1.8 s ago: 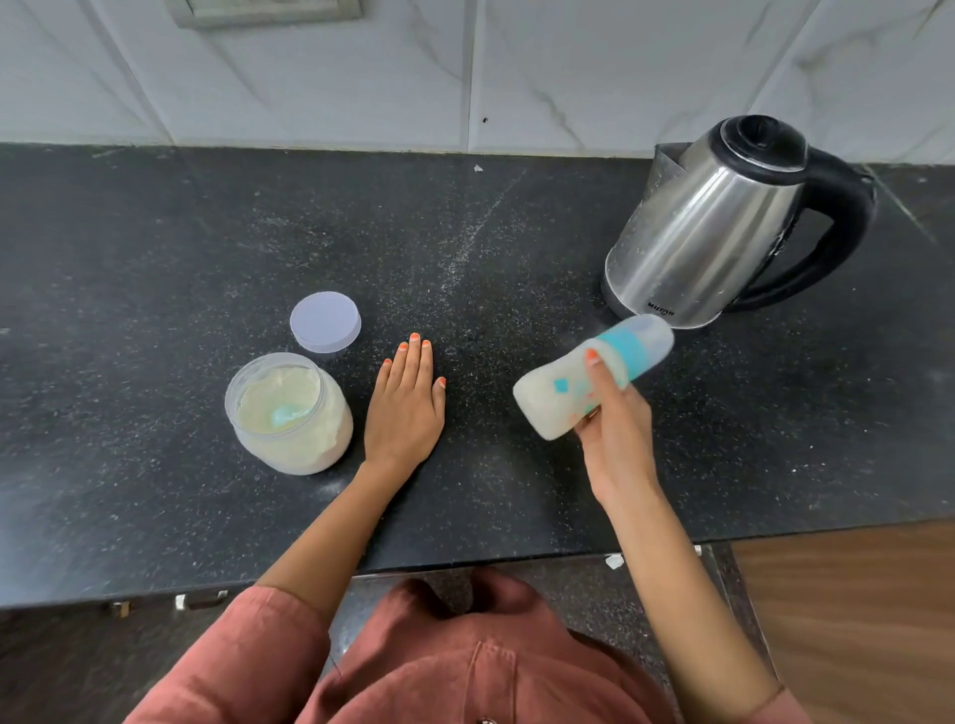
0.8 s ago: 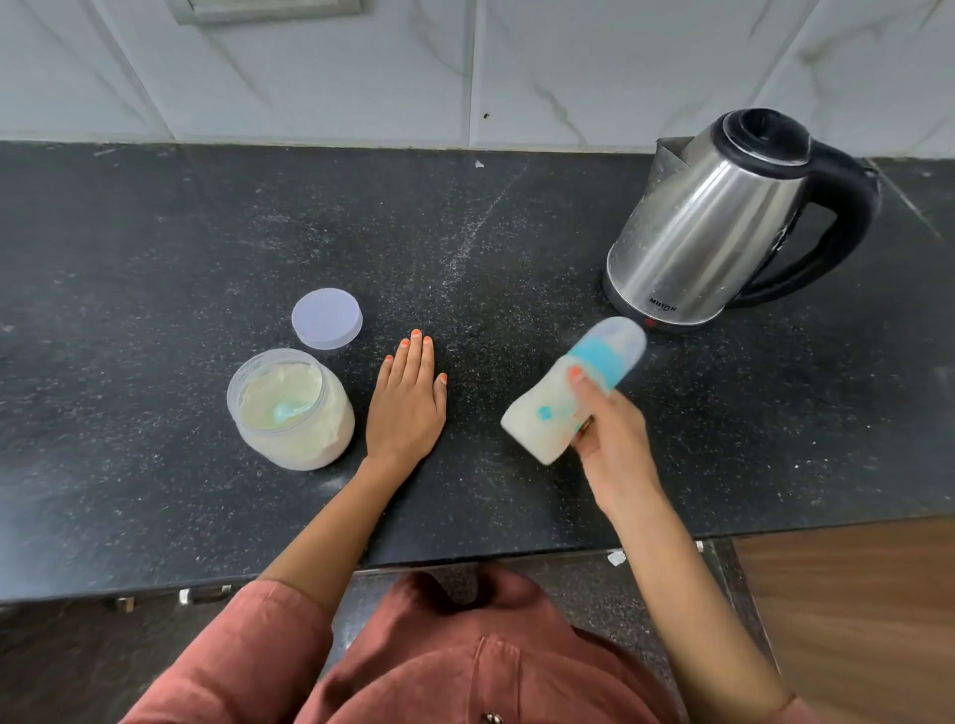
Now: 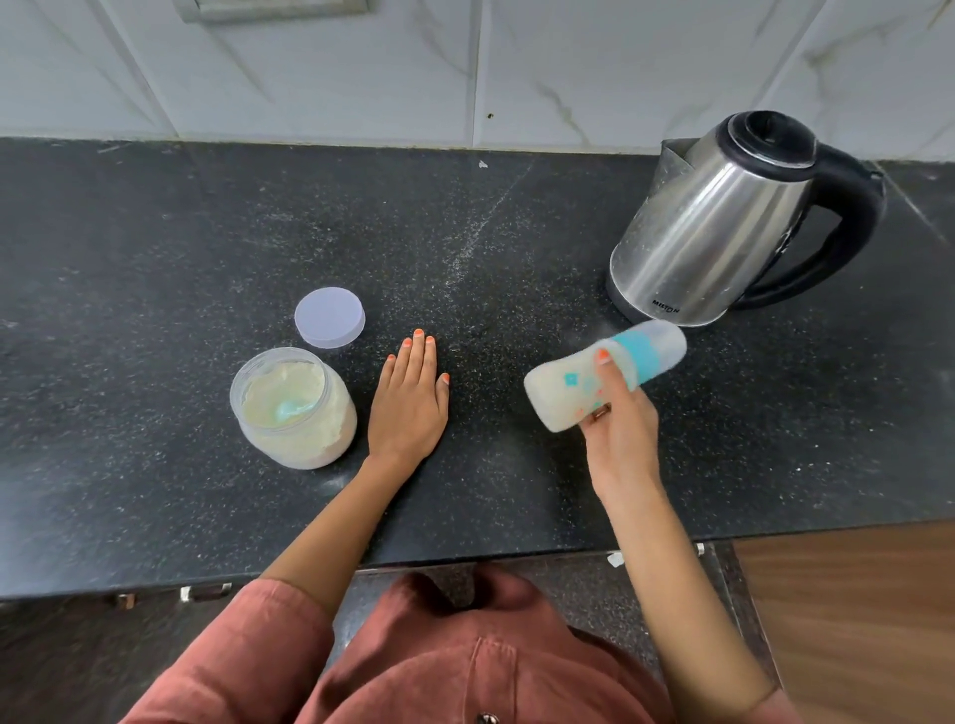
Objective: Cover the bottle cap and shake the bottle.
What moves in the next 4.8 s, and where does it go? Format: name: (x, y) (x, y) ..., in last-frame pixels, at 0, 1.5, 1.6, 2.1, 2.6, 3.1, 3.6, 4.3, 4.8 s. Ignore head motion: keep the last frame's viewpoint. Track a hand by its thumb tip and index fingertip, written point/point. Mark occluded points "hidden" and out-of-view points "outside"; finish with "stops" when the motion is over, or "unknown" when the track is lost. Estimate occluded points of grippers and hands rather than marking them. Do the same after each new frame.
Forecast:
baby bottle with blue collar and clear cap: (603, 375) (579, 379) (564, 384) (527, 416) (595, 372) (553, 397) (528, 414) (529, 413) (582, 369)
right hand: (594, 356)/(597, 343) (572, 360)/(569, 355) (550, 369)/(552, 360) (510, 406)/(520, 392) (584, 354)/(587, 350) (542, 379)/(543, 373) (514, 403)/(518, 390) (514, 408)/(518, 392) (574, 351)/(575, 345)

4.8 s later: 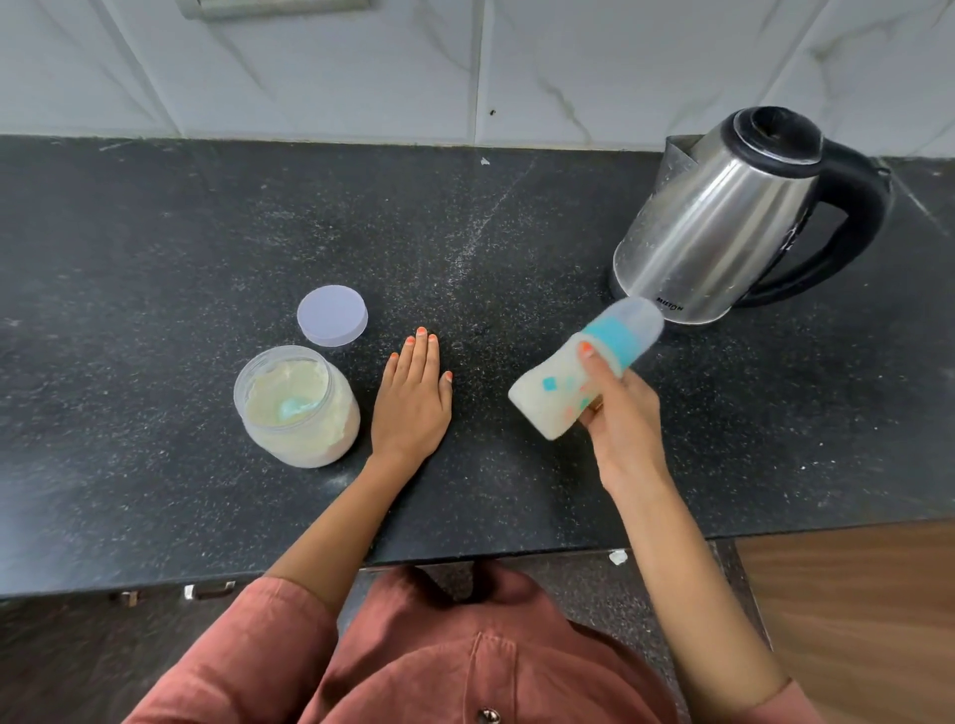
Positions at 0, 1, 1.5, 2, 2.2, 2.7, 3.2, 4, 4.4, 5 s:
baby bottle with blue collar and clear cap: (586, 367) (533, 414) (599, 374) (551, 405) (586, 383) (573, 395) (537, 423) (543, 415) (553, 402) (555, 405)
right hand: (579, 349)/(580, 343) (525, 393)/(527, 387) (602, 351)/(597, 348) (546, 384)/(542, 379) (594, 361)/(588, 357) (571, 373)/(567, 368) (529, 409)/(529, 398) (535, 397)/(535, 392) (548, 381)/(547, 376) (551, 382)/(548, 376)

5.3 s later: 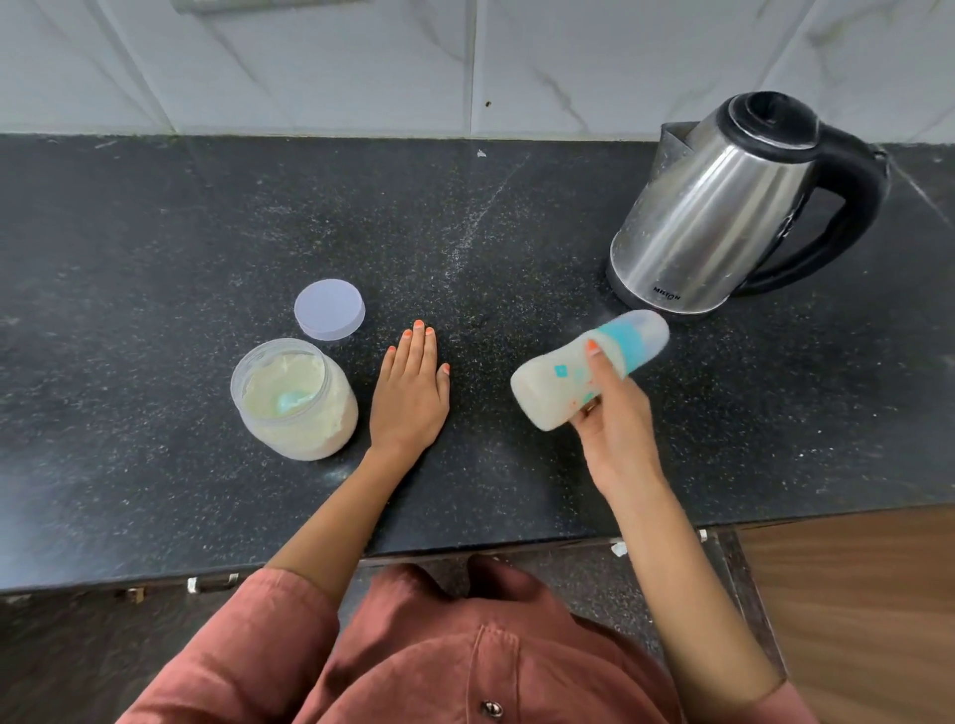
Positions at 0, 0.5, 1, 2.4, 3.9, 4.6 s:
baby bottle with blue collar and clear cap: (588, 369) (534, 408) (582, 370) (541, 404) (532, 406) (541, 410)
right hand: (586, 348)/(584, 341) (524, 396)/(524, 383) (577, 347)/(577, 339) (529, 391)/(530, 379) (520, 397)/(525, 386) (531, 395)/(531, 387)

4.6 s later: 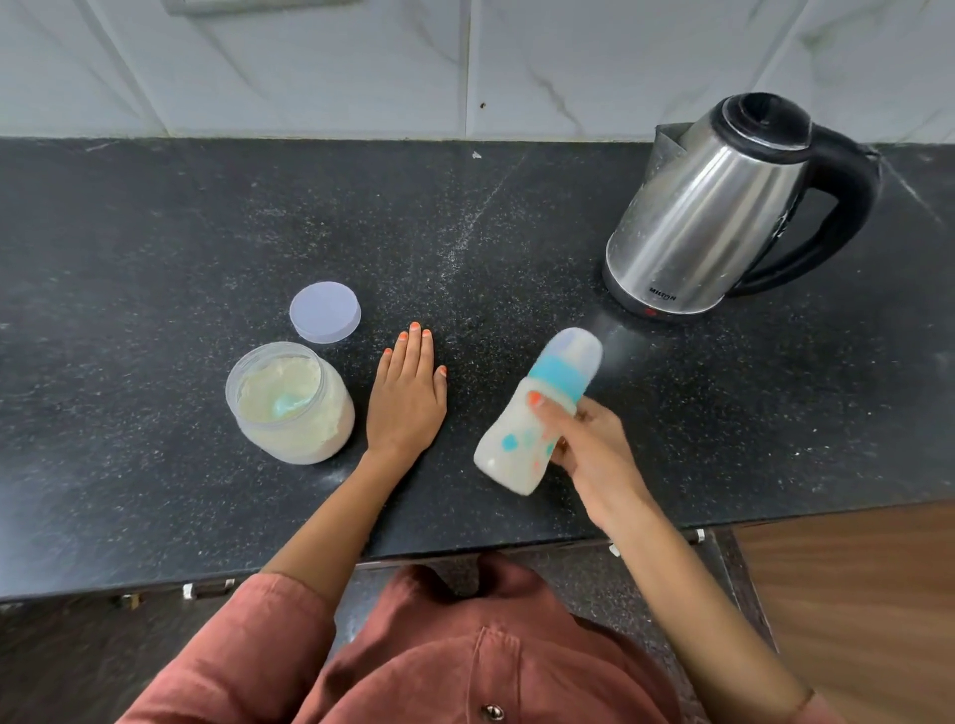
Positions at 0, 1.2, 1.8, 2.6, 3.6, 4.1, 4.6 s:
baby bottle with blue collar and clear cap: (539, 412) (547, 395) (578, 378) (559, 387) (601, 365) (567, 376) (555, 385)
right hand: (529, 397)/(528, 388) (538, 379)/(538, 371) (570, 357)/(571, 349) (550, 368)/(550, 360) (600, 342)/(596, 334) (565, 354)/(564, 349) (578, 347)/(549, 352)

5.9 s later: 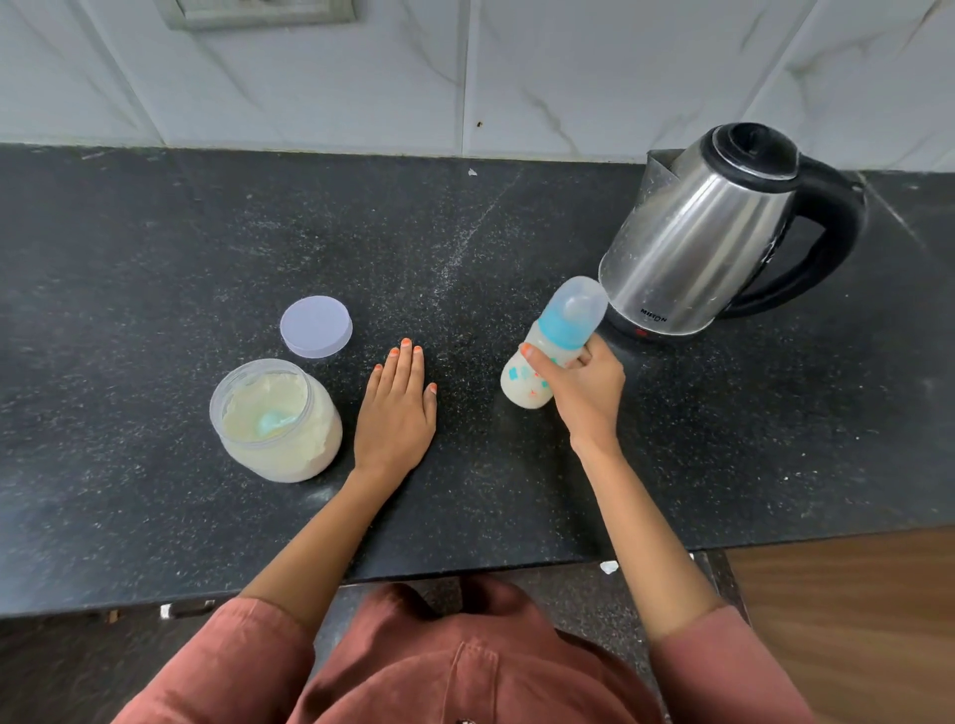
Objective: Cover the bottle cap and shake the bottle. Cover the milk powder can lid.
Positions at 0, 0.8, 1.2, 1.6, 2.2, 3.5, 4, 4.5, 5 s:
baby bottle with blue collar and clear cap: (552, 343) (525, 261) stops
clear milk powder jar: (278, 422) (278, 422) (278, 422) (278, 422) (278, 422) (267, 428) (246, 449) (257, 447) (250, 452)
round lavender jar lid: (316, 325) (316, 325) (316, 325) (316, 325) (316, 325) (258, 373) (259, 399) stops
left hand: (429, 383)/(413, 344) (430, 380)/(412, 349) (432, 381)/(414, 350) (429, 381)/(414, 340) (308, 383)/(284, 320) (300, 458)/(267, 366) (301, 460)/(262, 375) (300, 458)/(261, 367) (297, 461)/(253, 371)
right hand: (523, 349)/(553, 328) (501, 280)/(531, 248) (503, 295)/(539, 254) (512, 354)/(522, 333) (345, 337)/(345, 319) (235, 426)/(208, 330) (245, 445)/(210, 353) (285, 452)/(189, 381) (211, 439)/(247, 358)

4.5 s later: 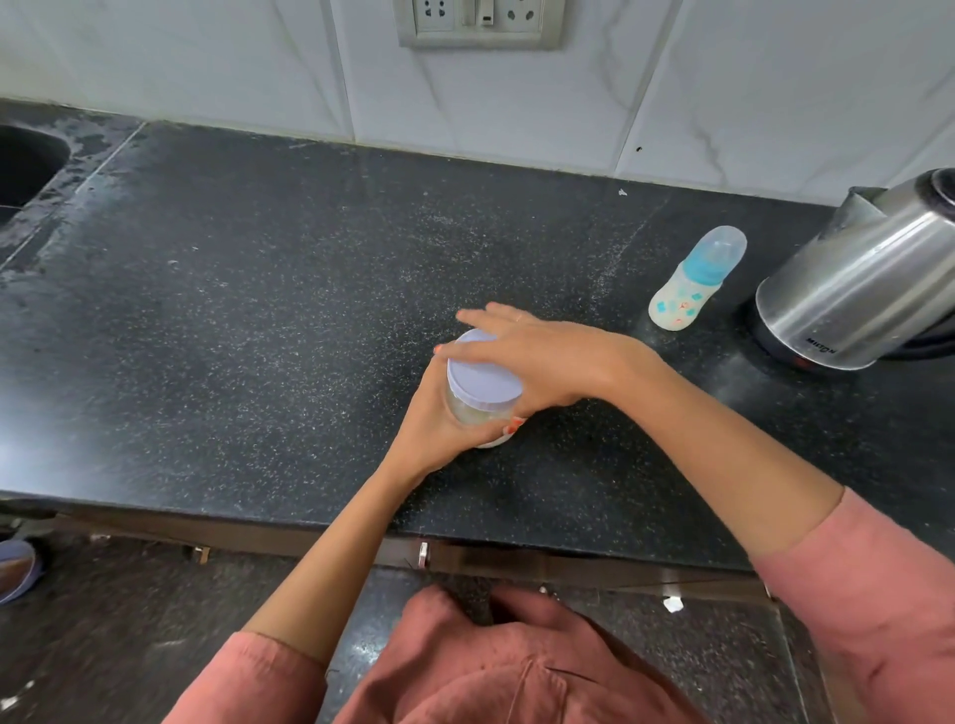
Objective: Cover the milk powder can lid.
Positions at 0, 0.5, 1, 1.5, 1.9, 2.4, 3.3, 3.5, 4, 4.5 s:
clear milk powder jar: (483, 408) (480, 410) (481, 408) (479, 409) (481, 407) (484, 406) (490, 408) (491, 406) (499, 358) (524, 257)
round lavender jar lid: (486, 367) (484, 366) (485, 370) (484, 368) (486, 370) (487, 369) (494, 368) (493, 368) (500, 322) (528, 227)
left hand: (519, 423)/(482, 339) (516, 425)/(479, 341) (512, 425)/(480, 344) (512, 425)/(488, 351) (515, 428)/(481, 349) (516, 425)/(480, 342) (512, 442)/(481, 342) (499, 451)/(474, 346) (507, 401)/(478, 321) (531, 291)/(508, 242)
right hand: (508, 415)/(435, 342) (448, 394)/(473, 329) (499, 420)/(440, 363) (467, 401)/(457, 334) (494, 422)/(446, 360) (492, 419)/(443, 341) (504, 420)/(501, 319) (506, 460)/(506, 354) (504, 401)/(514, 319) (530, 295)/(546, 237)

